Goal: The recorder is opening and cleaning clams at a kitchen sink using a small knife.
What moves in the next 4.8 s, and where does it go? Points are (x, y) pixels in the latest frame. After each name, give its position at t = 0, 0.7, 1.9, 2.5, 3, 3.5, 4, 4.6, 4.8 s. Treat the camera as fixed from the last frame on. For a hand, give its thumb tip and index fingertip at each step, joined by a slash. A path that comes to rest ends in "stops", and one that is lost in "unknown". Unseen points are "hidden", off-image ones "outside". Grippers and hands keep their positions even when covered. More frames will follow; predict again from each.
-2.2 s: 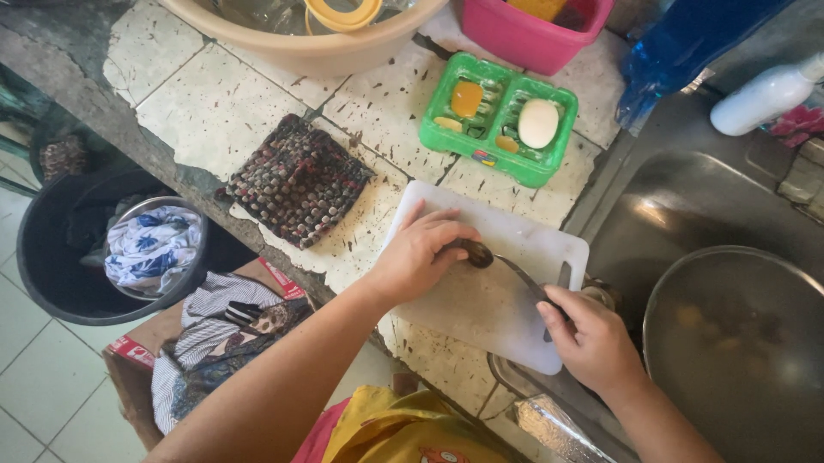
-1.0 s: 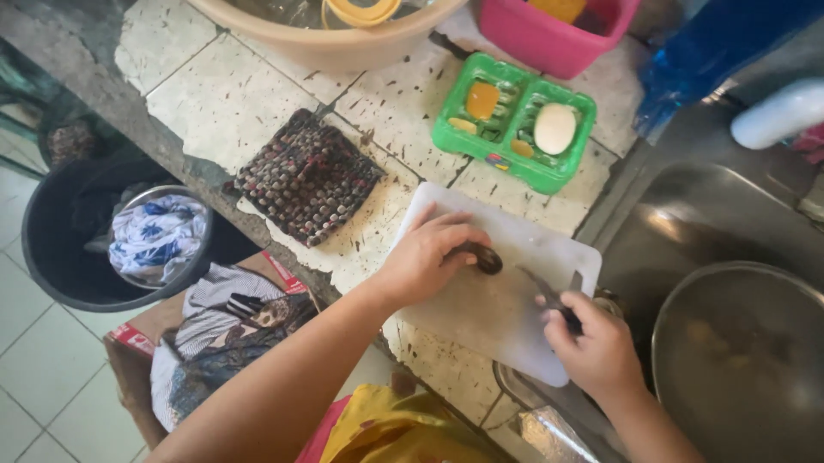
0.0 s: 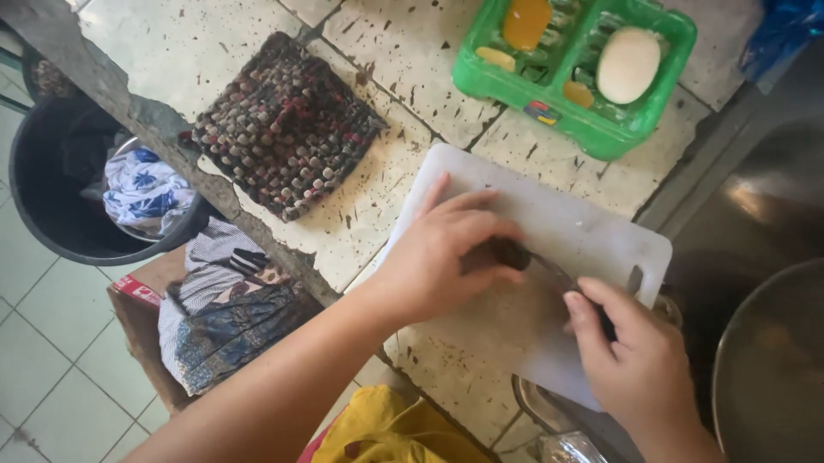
left hand: (512, 287)/(517, 238) (518, 272)/(515, 230) stops
right hand: (571, 299)/(579, 285) (579, 293)/(587, 270) stops

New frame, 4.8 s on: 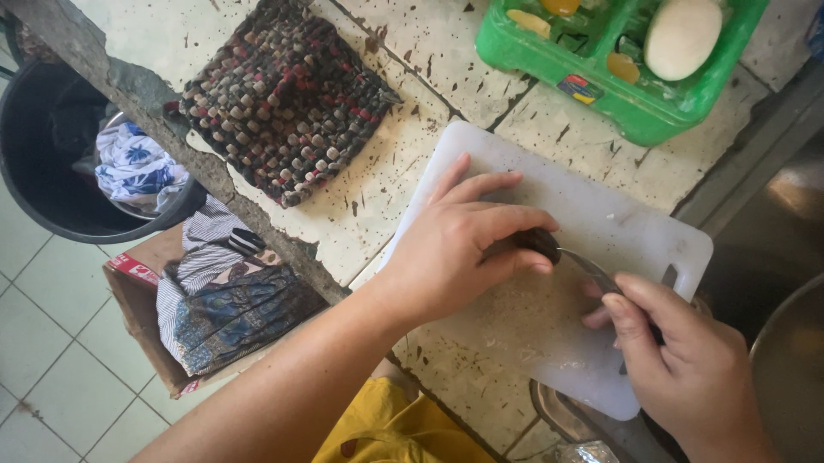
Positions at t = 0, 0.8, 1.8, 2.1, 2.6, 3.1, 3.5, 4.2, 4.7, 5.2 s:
small knife with dark handle: (605, 282) (603, 282) (581, 269) (563, 264) (562, 261) (565, 265) (566, 263) (568, 264) (571, 264) (558, 264)
dark brown clam: (536, 244) (533, 247) (472, 234) (474, 227) stops
left hand: (543, 274)/(547, 225) (533, 274)/(543, 228) (475, 272)/(481, 232) (472, 252)/(473, 209) (476, 247)/(476, 204) (476, 252)/(477, 205) (476, 251)/(478, 205) (475, 251)/(479, 206) (475, 250)/(479, 207) (475, 253)/(475, 212)
right hand: (612, 304)/(618, 280) (624, 317)/(621, 275) (586, 293)/(592, 262) (572, 280)/(576, 253) (570, 277)/(575, 252) (572, 281)/(584, 258) (573, 282)/(582, 255) (575, 286)/(582, 255) (572, 288)/(579, 260) (565, 286)/(575, 262)

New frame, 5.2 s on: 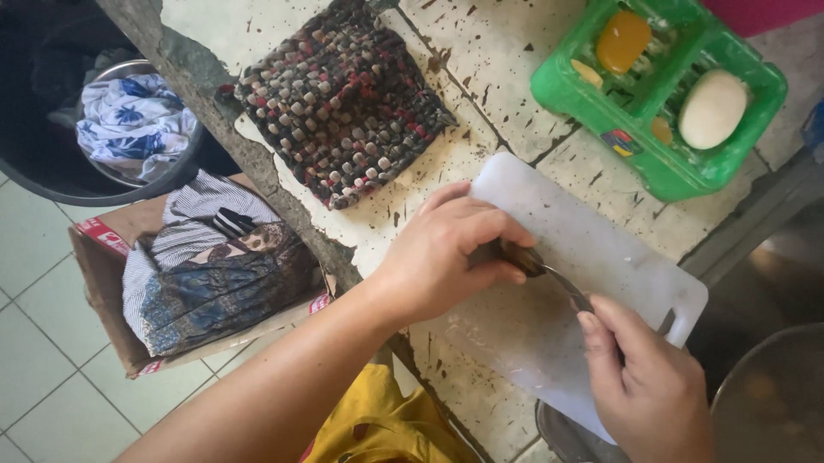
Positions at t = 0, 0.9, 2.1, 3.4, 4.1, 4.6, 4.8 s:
small knife with dark handle: (581, 300) (581, 304) (577, 303) (557, 258) (563, 282) (555, 272) (567, 273)
left hand: (515, 281)/(523, 244) (514, 283)/(520, 245) (513, 285)/(523, 247) (519, 281)/(503, 249) (521, 279)/(513, 245) stops
right hand: (585, 321)/(596, 300) (585, 324)/(595, 302) (593, 329)/(594, 297) (554, 287)/(565, 252) (565, 307)/(566, 269) (556, 300)/(566, 261) (564, 296)/(573, 262)

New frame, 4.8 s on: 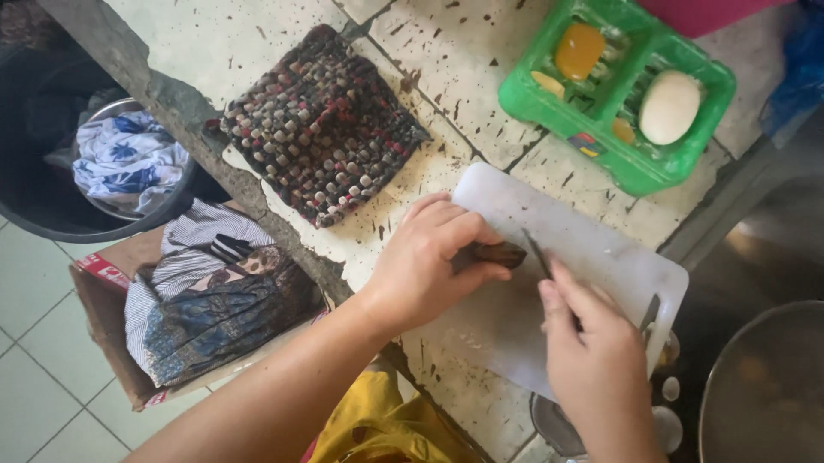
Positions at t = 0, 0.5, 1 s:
right hand: (545, 290)/(551, 256) (534, 296)/(537, 260) (558, 299)/(558, 273)

